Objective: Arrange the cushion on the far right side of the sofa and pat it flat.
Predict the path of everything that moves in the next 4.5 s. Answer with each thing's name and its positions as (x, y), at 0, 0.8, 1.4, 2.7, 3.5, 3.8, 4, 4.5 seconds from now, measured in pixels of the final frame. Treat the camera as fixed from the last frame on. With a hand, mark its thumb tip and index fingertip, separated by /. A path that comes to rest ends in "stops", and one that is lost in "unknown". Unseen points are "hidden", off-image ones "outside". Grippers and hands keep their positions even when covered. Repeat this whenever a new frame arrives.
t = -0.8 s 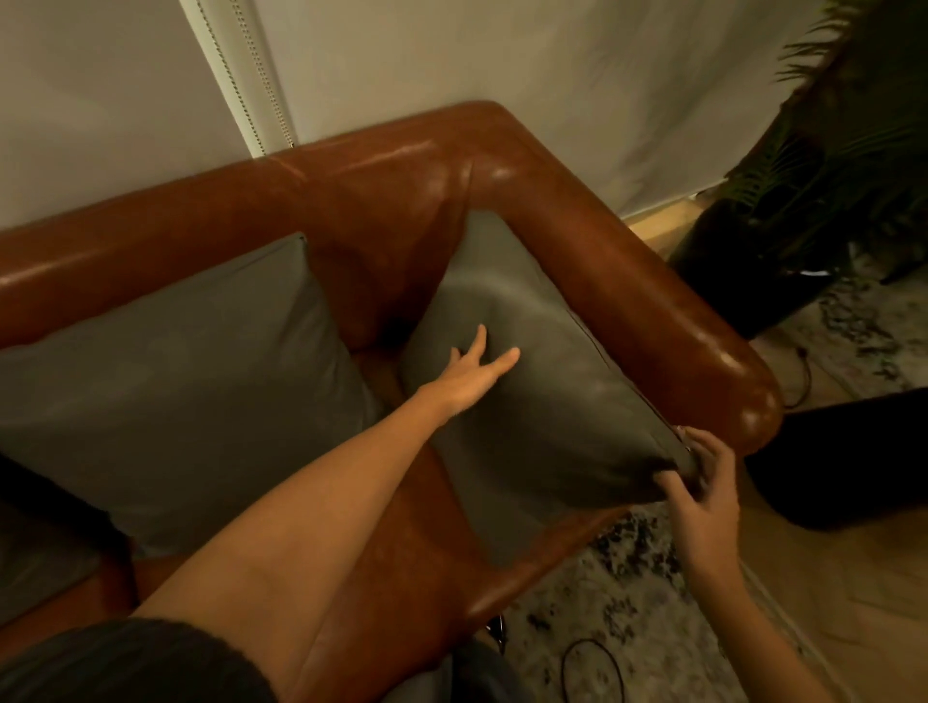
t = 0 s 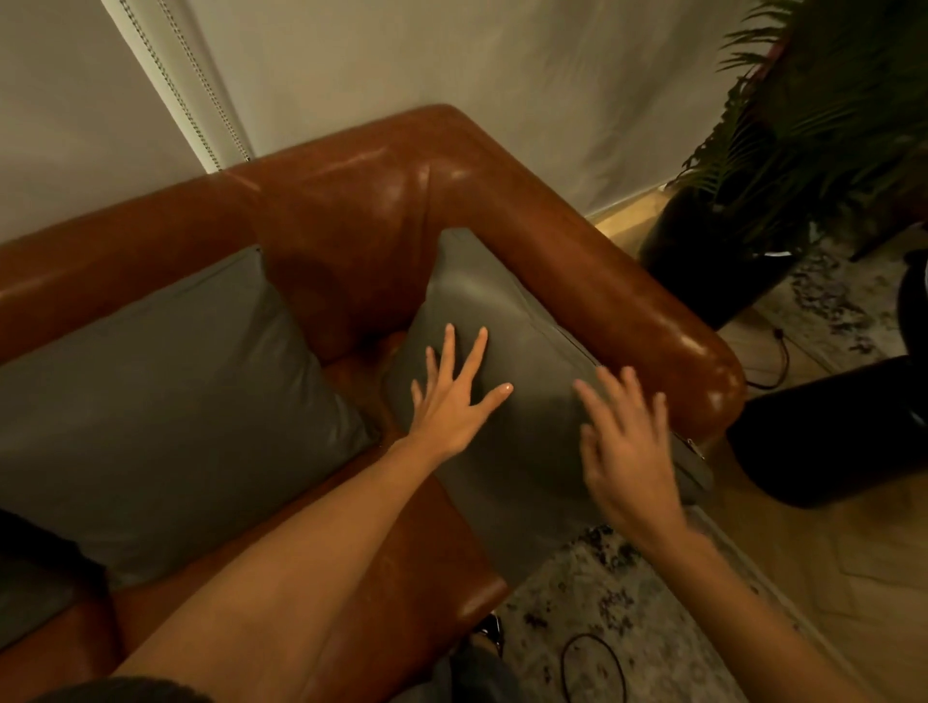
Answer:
gray square cushion: (529, 406) (534, 415) (540, 414) (568, 397) (580, 390) (586, 380) (586, 397) (528, 365)
left hand: (511, 383)/(484, 328) (543, 365)/(528, 306) (523, 405)/(547, 339) (489, 391)/(510, 348) (437, 345)/(408, 326) (445, 343)/(422, 316) (406, 333)/(399, 318) (48, 447)/(7, 438)
right hand: (586, 428)/(582, 379) (561, 422)/(573, 372) (563, 417)/(576, 371) (529, 408)/(559, 369) (473, 474)/(461, 435) (502, 503)/(489, 466) (504, 527)/(486, 487) (283, 404)/(289, 366)

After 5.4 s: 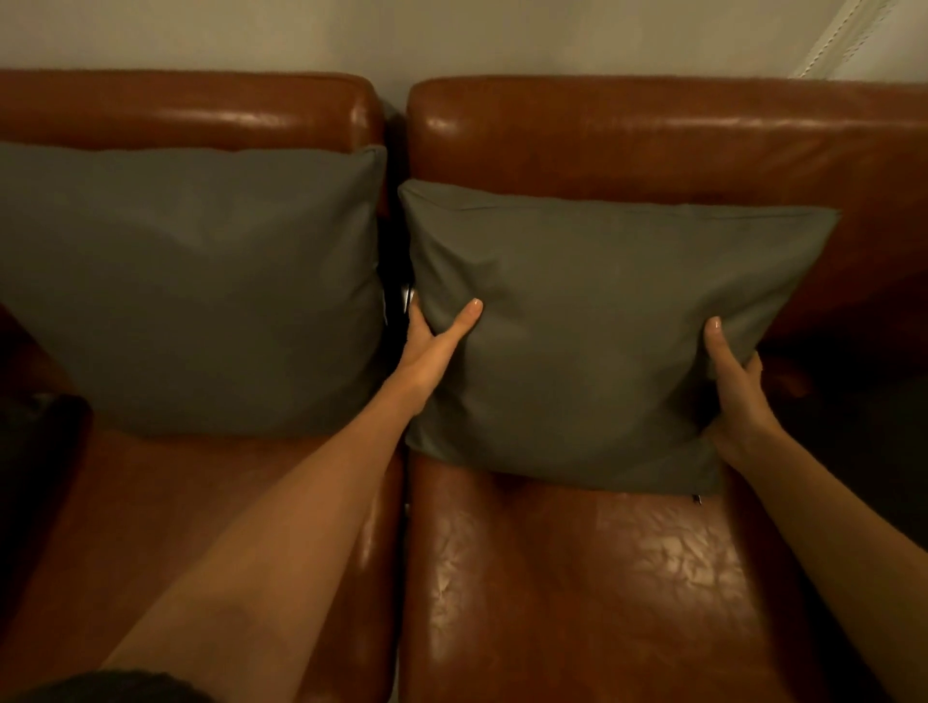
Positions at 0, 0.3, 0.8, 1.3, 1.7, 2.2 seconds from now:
gray square cushion: (587, 336) (604, 339) (609, 332) stops
gray square cushion: (210, 283) (210, 283) (210, 283) (236, 274) (178, 271) (201, 294)
left hand: (485, 301)/(430, 284) (470, 305)/(432, 291) (127, 247)/(64, 237) (3, 241)/(40, 248) outside outside/(1, 255)
right hand: (713, 314)/(739, 329) (712, 317)/(785, 321) (343, 274)/(366, 251) (266, 253)/(375, 263) (212, 246)/(315, 250) (248, 257)/(343, 271)

